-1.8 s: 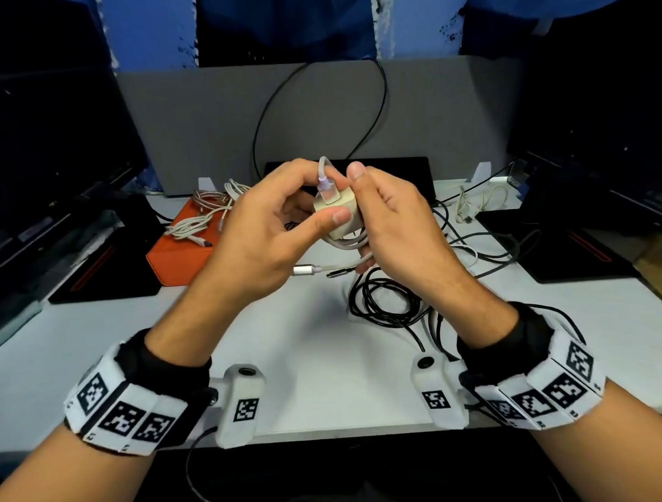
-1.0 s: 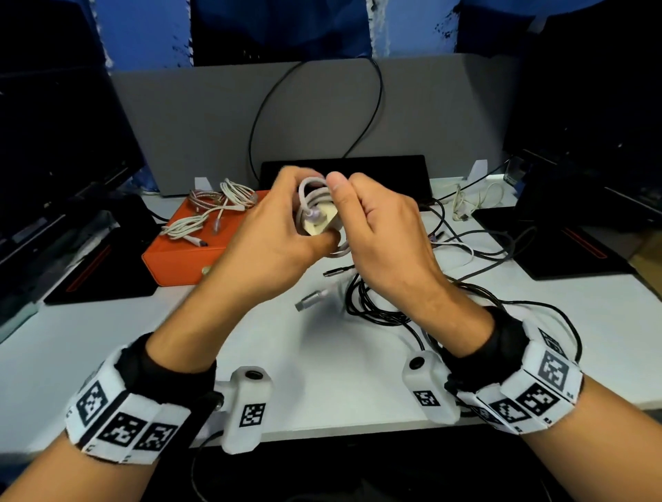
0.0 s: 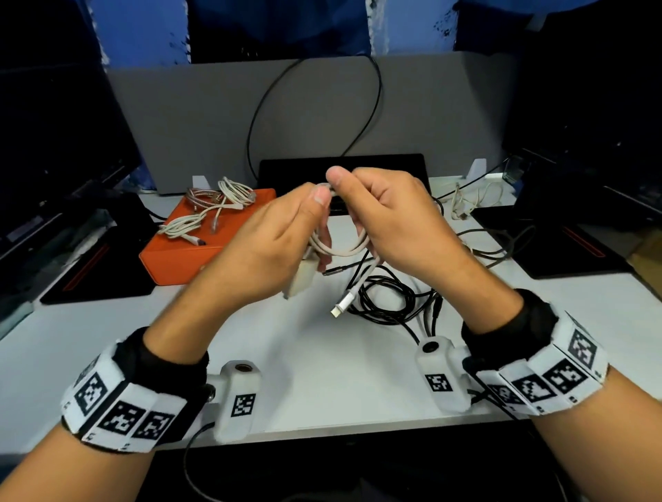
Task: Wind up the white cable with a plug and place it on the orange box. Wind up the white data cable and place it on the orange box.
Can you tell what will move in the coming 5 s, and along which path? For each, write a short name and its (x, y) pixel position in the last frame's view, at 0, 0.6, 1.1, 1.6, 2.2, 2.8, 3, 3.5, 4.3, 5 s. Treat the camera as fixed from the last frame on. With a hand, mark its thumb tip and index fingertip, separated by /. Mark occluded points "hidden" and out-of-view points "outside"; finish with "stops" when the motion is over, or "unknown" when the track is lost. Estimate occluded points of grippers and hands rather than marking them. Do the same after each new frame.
white cable with plug: (331, 236) (316, 202) (320, 187) (292, 189) (289, 200) (310, 219) (299, 206) (253, 197) (234, 215) (211, 215)
tangled black cables: (391, 296) (391, 296) (391, 296) (391, 296) (391, 296) (391, 296) (391, 296) (391, 296) (402, 296) (386, 253)
left hand: (323, 188)/(325, 233) (295, 165)/(302, 216) (295, 169)/(302, 208) (269, 151)/(302, 183) (271, 173)/(284, 196) (311, 235)/(333, 180) (301, 226)/(325, 160) (257, 208)/(264, 186) (232, 227)/(223, 215) (338, 236)/(337, 210)
right hand: (334, 170)/(359, 220) (365, 171)/(363, 179) (311, 206)/(318, 227) (347, 200)/(325, 208) (331, 197)/(317, 211) (338, 191)/(315, 204) (338, 189)/(311, 196) (344, 201)/(332, 214) (386, 319)/(365, 275) (342, 244)/(339, 217)

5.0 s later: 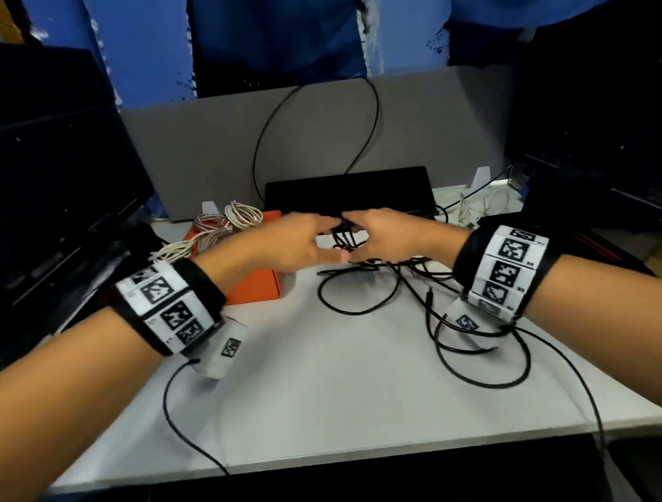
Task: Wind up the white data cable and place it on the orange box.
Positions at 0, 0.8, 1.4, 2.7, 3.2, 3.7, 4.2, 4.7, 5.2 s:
white data cable: (417, 282) (417, 282) (429, 249) (390, 161) (352, 205) (314, 214) (327, 248) (311, 241) (336, 238)
tangled black cables: (388, 274) (430, 297) (418, 305) stops
left hand: (344, 256)/(341, 229) (413, 325)/(405, 289) (388, 312)/(386, 292) (340, 188)/(346, 207) (330, 213)/(336, 244) (298, 193)/(321, 185) (320, 223)/(332, 249) (319, 230)/(326, 258) (329, 229)/(347, 247)
right hand: (348, 263)/(344, 236) (424, 278)/(416, 278) (474, 275)/(482, 267) (426, 144)/(431, 159) (376, 190)/(369, 209) (342, 236)/(338, 246) (340, 253)/(341, 262) (333, 231)/(331, 221) (350, 216)/(339, 230)

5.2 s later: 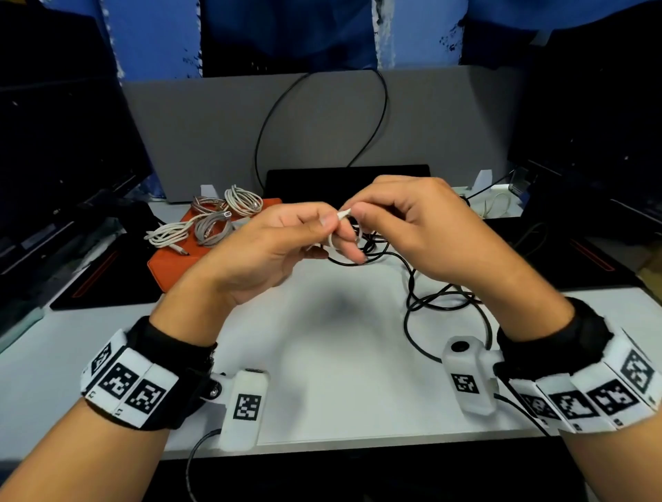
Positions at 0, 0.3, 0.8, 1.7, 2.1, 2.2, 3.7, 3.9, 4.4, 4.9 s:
white data cable: (343, 224) (345, 223) (313, 203) (335, 226) (319, 196) (309, 192) (340, 213) (334, 209) (330, 197) (353, 212)
left hand: (332, 217)/(350, 237) (333, 214)/(353, 235) (309, 185)/(329, 178) (327, 210)/(345, 235) (307, 185)/(326, 187) (300, 183)/(320, 175) (334, 216)/(343, 237) (330, 216)/(337, 236) (321, 201)/(336, 208) (321, 215)/(341, 204)
right hand: (355, 206)/(343, 220) (352, 203)/(347, 222) (336, 257)/(322, 248) (350, 212)/(355, 231) (350, 209)/(318, 201) (341, 238)/(311, 228) (336, 218)/(355, 236) (335, 210)/(351, 218) (349, 203)/(343, 215) (364, 200)/(367, 211)

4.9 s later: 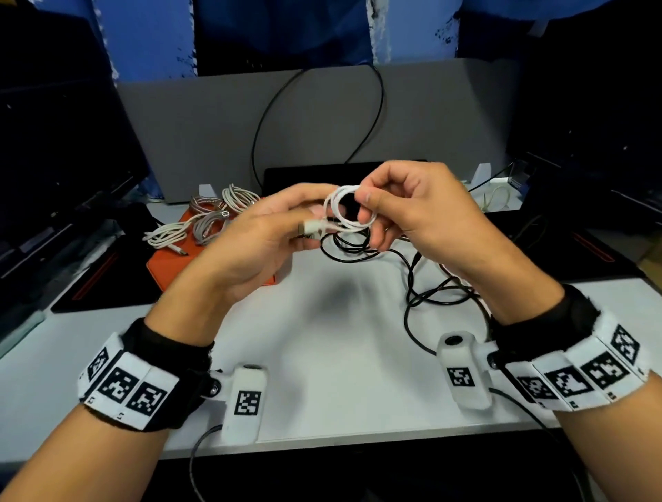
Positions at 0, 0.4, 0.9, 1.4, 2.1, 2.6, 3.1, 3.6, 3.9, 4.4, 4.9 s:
white data cable: (350, 208) (348, 235) (336, 199) (339, 201) (339, 207) (342, 214) (336, 219) (332, 229) (332, 222) (335, 217) (329, 216)
left hand: (318, 212)/(338, 201) (338, 228)/(346, 230) (320, 205)/(330, 208) (326, 205)/(335, 207) (311, 222)/(315, 219) (306, 221)/(309, 231) (328, 216)/(312, 219) (325, 214)/(331, 240) (324, 203)/(330, 218) (329, 202)/(333, 214) (320, 200)/(328, 216)
right hand: (361, 196)/(364, 207) (349, 215)/(351, 226) (355, 194)/(338, 196) (356, 194)/(342, 203) (359, 196)/(356, 211) (356, 196)/(356, 210) (345, 209)/(347, 227) (342, 217)/(342, 231) (342, 213)/(339, 223) (362, 195)/(357, 198) (350, 204)/(341, 198)

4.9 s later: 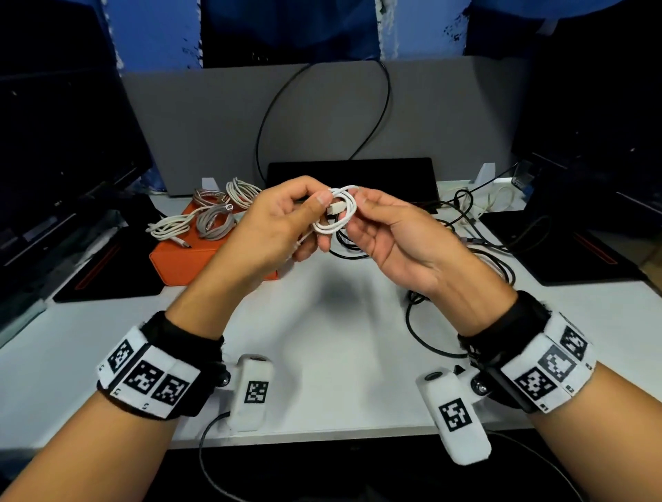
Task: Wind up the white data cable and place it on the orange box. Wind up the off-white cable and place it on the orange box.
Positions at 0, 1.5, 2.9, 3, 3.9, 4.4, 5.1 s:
white data cable: (335, 211) (319, 184) (257, 233) (261, 233) (261, 228) (263, 227) (254, 229)
off-white cable: (493, 198) (493, 198) (493, 198) (493, 198) (469, 203) (471, 204) (380, 128)
left hand: (326, 195)/(333, 211) (307, 180)/(313, 179) (259, 239)/(266, 231) (259, 239)/(262, 236) (254, 232)/(252, 230) (255, 225)/(261, 214) (368, 143)/(347, 87)
right hand: (356, 200)/(347, 193) (346, 206)/(327, 202) (349, 226)/(340, 233) (367, 207)/(362, 218) (476, 213)/(480, 198) (485, 212)/(488, 204) (388, 107)/(389, 111)

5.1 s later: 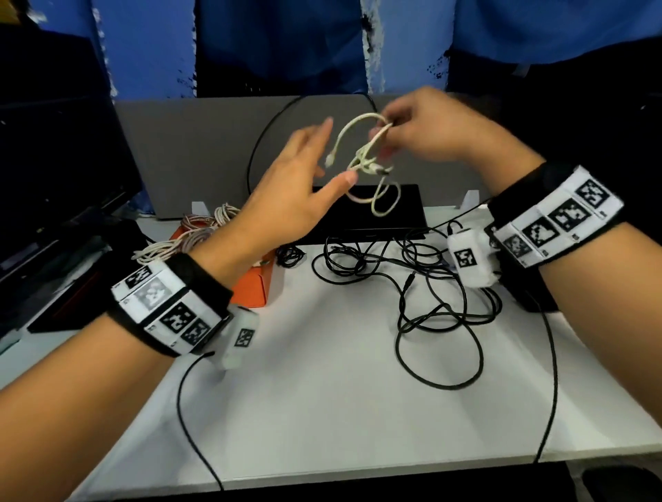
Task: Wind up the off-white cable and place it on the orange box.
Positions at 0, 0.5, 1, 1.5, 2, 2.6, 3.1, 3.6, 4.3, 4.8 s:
off-white cable: (367, 164) (365, 184) (329, 190) (355, 317) (312, 183) (332, 201) (289, 197) (319, 265) (324, 256) (315, 225)
left hand: (356, 177)/(336, 124) (267, 134)/(273, 174) (176, 154)/(169, 193) (311, 214)/(313, 259) (188, 139)/(206, 175) (286, 194)/(303, 217) (262, 186)/(306, 183) (312, 249)/(331, 264) (313, 236)/(335, 259) (299, 217)/(320, 233)
right hand: (375, 142)/(376, 145) (416, 156)/(402, 171) (490, 164)/(480, 207) (313, 235)/(287, 214) (376, 225)/(373, 239) (337, 218)/(333, 152) (322, 225)/(294, 198) (327, 257)/(340, 258) (336, 204)/(339, 230) (346, 192)/(336, 215)

